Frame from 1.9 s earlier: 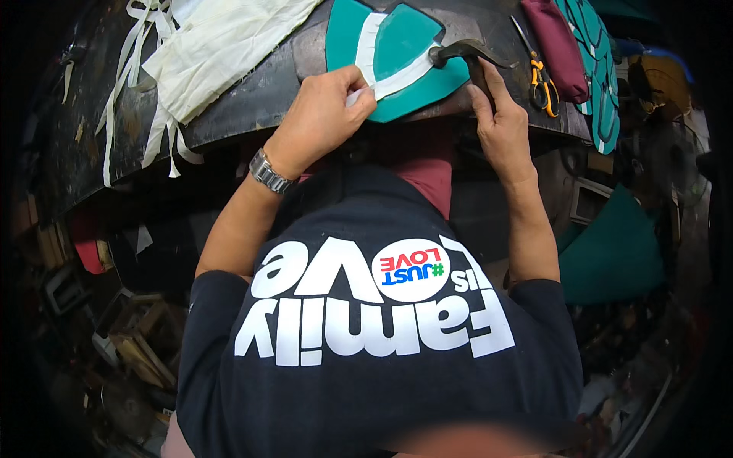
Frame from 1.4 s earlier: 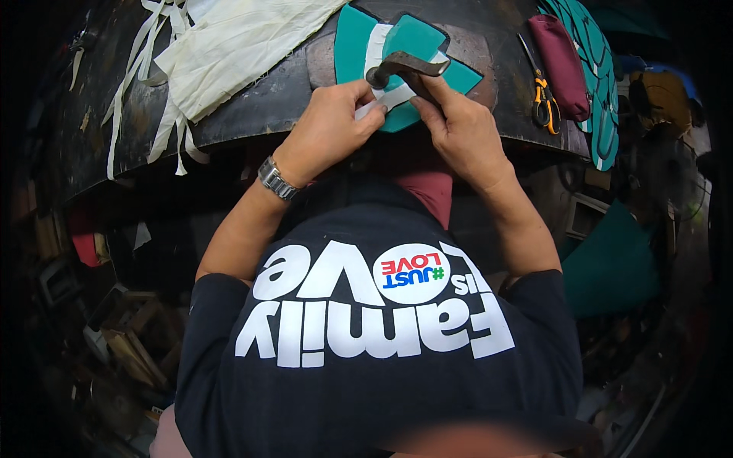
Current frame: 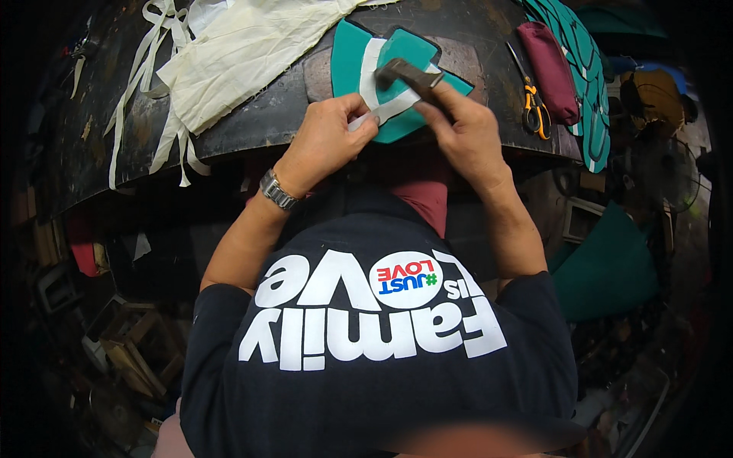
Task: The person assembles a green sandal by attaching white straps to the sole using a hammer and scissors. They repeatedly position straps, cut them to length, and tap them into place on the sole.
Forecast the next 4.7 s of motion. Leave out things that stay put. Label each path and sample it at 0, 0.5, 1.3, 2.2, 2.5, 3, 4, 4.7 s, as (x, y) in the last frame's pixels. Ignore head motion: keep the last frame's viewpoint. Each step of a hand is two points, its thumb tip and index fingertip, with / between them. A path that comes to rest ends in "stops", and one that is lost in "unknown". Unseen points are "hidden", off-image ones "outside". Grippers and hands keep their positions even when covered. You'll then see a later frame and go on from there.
wooden-handled hammer: (427, 89) (482, 85) stops
orange and black scissors: (529, 89) (529, 89) (529, 89) (532, 94) (531, 109) (434, 163) (428, 162) (517, 78)
left hand: (376, 118)/(365, 124) (376, 117)/(365, 124) (378, 116)/(365, 120) (370, 114)/(361, 127) (370, 115)/(361, 127) (369, 119)/(360, 131) (366, 123)/(357, 130) (372, 175)/(378, 110)
right hand: (422, 110)/(420, 81) (426, 52)/(430, 21) (403, 23)/(390, 3) (535, 120)/(542, 120) (527, 154)/(509, 129) (473, 173)/(447, 193) (456, 179)/(433, 185) (520, 95)/(532, 97)

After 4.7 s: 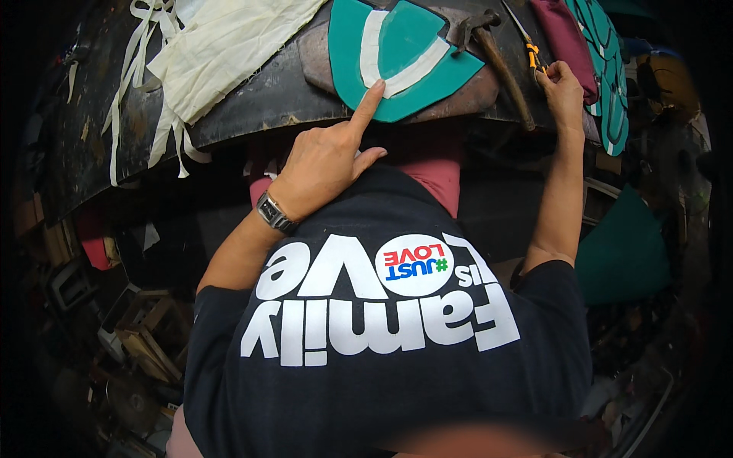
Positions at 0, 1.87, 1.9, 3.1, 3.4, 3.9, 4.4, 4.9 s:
orange and black scissors: (533, 53) (524, 41) stops
green shoe upper with white V taping: (399, 57) (401, 54) (401, 54) outside outside stops
white tape strip: hidden (343, 104) (340, 89) (326, 60) (329, 62) (332, 62) (327, 57) (325, 60)
thin black scrap strip: hidden hidden hidden outside outside (552, 67) (590, 156) hidden
left hand: (379, 154)/(382, 86) (342, 108)/(347, 83) (335, 97)/(342, 73) (325, 79)/(328, 67) (326, 82)/(328, 71) (324, 82)/(328, 71) (320, 75)/(324, 65) (318, 76)/(323, 67)
right hand: (536, 70)/(548, 73) (491, 42)/(510, 23) (485, 37)/(507, 16) outside outside (591, 50)/(591, 53) (597, 168)/(586, 168) (611, 87)/(622, 97)

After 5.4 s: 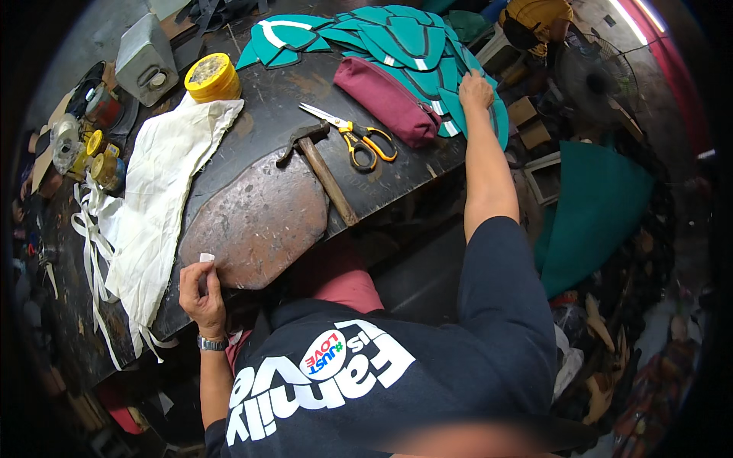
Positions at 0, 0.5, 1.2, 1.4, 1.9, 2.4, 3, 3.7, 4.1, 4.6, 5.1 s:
green shoe upper with black edging: (478, 101) (478, 101) (467, 92) (466, 91) (491, 46) (187, 278) (192, 277) (179, 287) (183, 283) (185, 279) (193, 272)
white tape strip: (207, 258) (209, 256) (210, 263) (211, 261) (206, 249) (215, 299) (257, 255) (242, 263) (243, 252) (228, 256) (235, 251)
left hand: (208, 269)/(207, 265) (212, 269)/(210, 264) (212, 273)/(211, 268) (213, 272)/(212, 267) (205, 264)/(202, 252) (218, 307)/(187, 273) (203, 281)/(191, 265) (227, 279)/(185, 248) (228, 279)/(195, 254) (226, 281)/(213, 263) (228, 286)/(216, 262)
right hand: (465, 73)/(470, 72) (451, 65)/(467, 60) (436, 74)/(461, 65) (434, 71)/(457, 67) (505, 61)/(506, 60) (254, 275)/(233, 261) (266, 224)/(258, 221) (217, 259)/(224, 253) (218, 253)/(228, 248) (224, 256)/(225, 244) (251, 243)/(247, 233)

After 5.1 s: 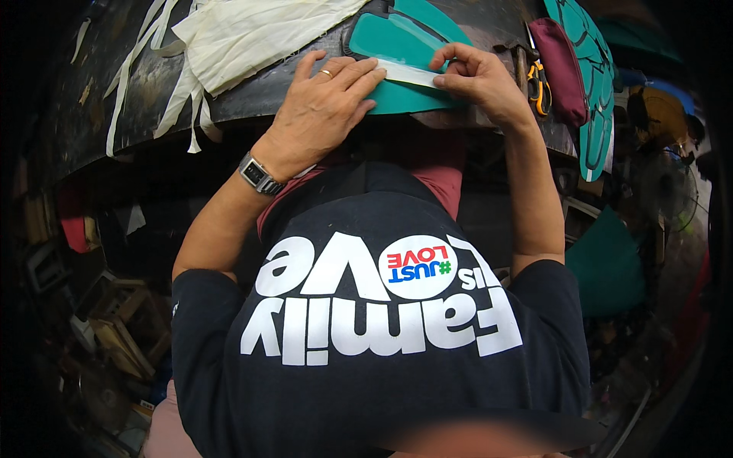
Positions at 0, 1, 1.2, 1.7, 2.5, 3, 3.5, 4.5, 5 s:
orange and black scissors: (537, 71) (537, 71) (537, 71) (537, 71) (537, 71) (537, 71) (533, 70) (485, 171) (476, 152)
green shoe upper with black edging: (407, 55) (415, 49) (415, 50) (411, 48) (410, 50) (412, 50) (412, 77) (403, 76) (403, 76)
white tape strip: (410, 76) (432, 78) (434, 78) (432, 76) (428, 75) (444, 77) (436, 87) (428, 91) (428, 92)
left hand: (366, 103)/(381, 70) (414, 132)/(434, 80) (408, 132)/(440, 80) (401, 128)/(439, 79) (410, 128)/(449, 78) (434, 138)/(459, 77) (466, 79)/(467, 59) (467, 92)/(459, 83) (470, 92)/(479, 80)
right hand: (433, 82)/(432, 70) (447, 87)/(462, 88) (454, 83)/(467, 87) (450, 79)/(460, 82) (456, 74)/(466, 76) (460, 70)/(472, 72) (522, 87)/(538, 89) (475, 205)/(496, 198) (466, 189)/(496, 182)

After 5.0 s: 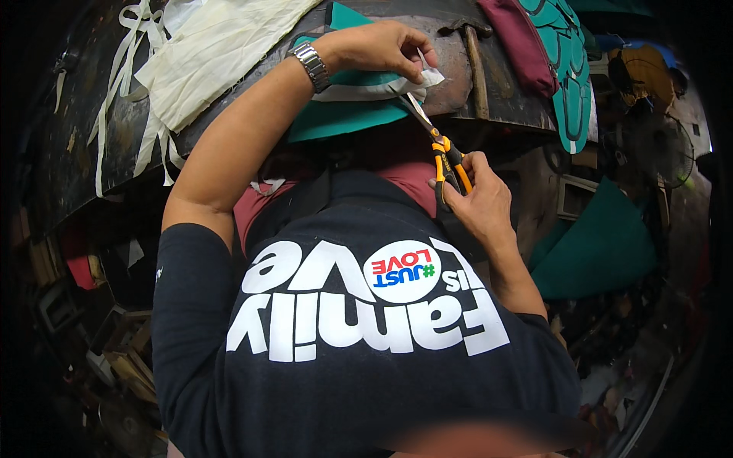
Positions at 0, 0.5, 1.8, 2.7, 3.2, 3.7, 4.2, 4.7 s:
orange and black scissors: (439, 142) (430, 155) (450, 133) (467, 128) (420, 59) (400, 52) (395, 46) (419, 49)
white tape strip: (378, 90) (382, 92) (388, 91) (395, 91) (390, 90) (380, 89) (382, 89) (406, 89)
left hand: (419, 82)/(429, 68) (429, 84)/(435, 72) (428, 81)/(433, 70) (378, 119)/(392, 95) (384, 129)/(396, 94) (384, 130)/(400, 91) (379, 133)/(401, 89) (408, 89)/(408, 56)
right hand: (434, 182)/(465, 169) (423, 189)/(439, 187) (452, 171)/(470, 159) (466, 164)/(475, 150) (437, 96)/(439, 73) (413, 90)/(420, 67) (413, 84)/(421, 66) (426, 85)/(436, 65)

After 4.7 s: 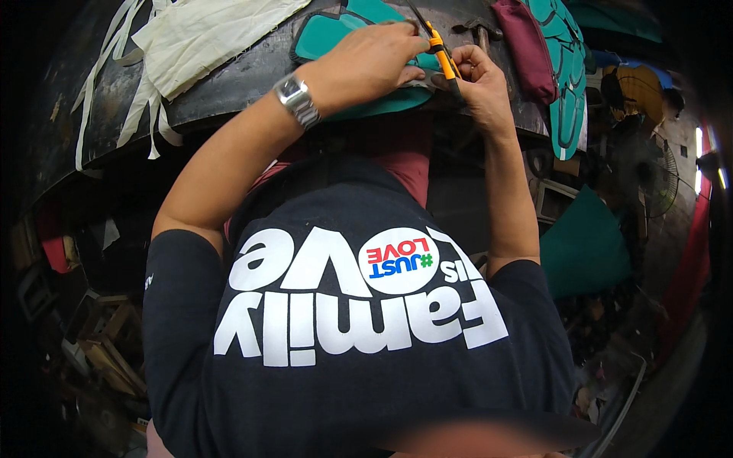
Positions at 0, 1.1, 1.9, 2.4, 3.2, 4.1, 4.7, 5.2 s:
orange and black scissors: (436, 42) (446, 134) (443, 137) (497, 72) (494, 40) stops
white tape strip: (415, 79) (391, 79) (393, 81) (394, 81) (403, 76) (410, 79) stops
left hand: (419, 80)/(422, 47) (439, 78)/(436, 68) (444, 73)/(441, 63) (404, 110)/(405, 98) (400, 61)/(406, 57) (393, 121)/(416, 93) (393, 122)/(417, 89) (400, 123)/(419, 68)
right hand: (435, 78)/(447, 60) (440, 172)/(462, 163) (437, 170)/(455, 174) (498, 99)/(505, 99) (448, 70)/(453, 54) (431, 58)/(432, 55) (420, 60)/(423, 58) (416, 59)/(418, 58)

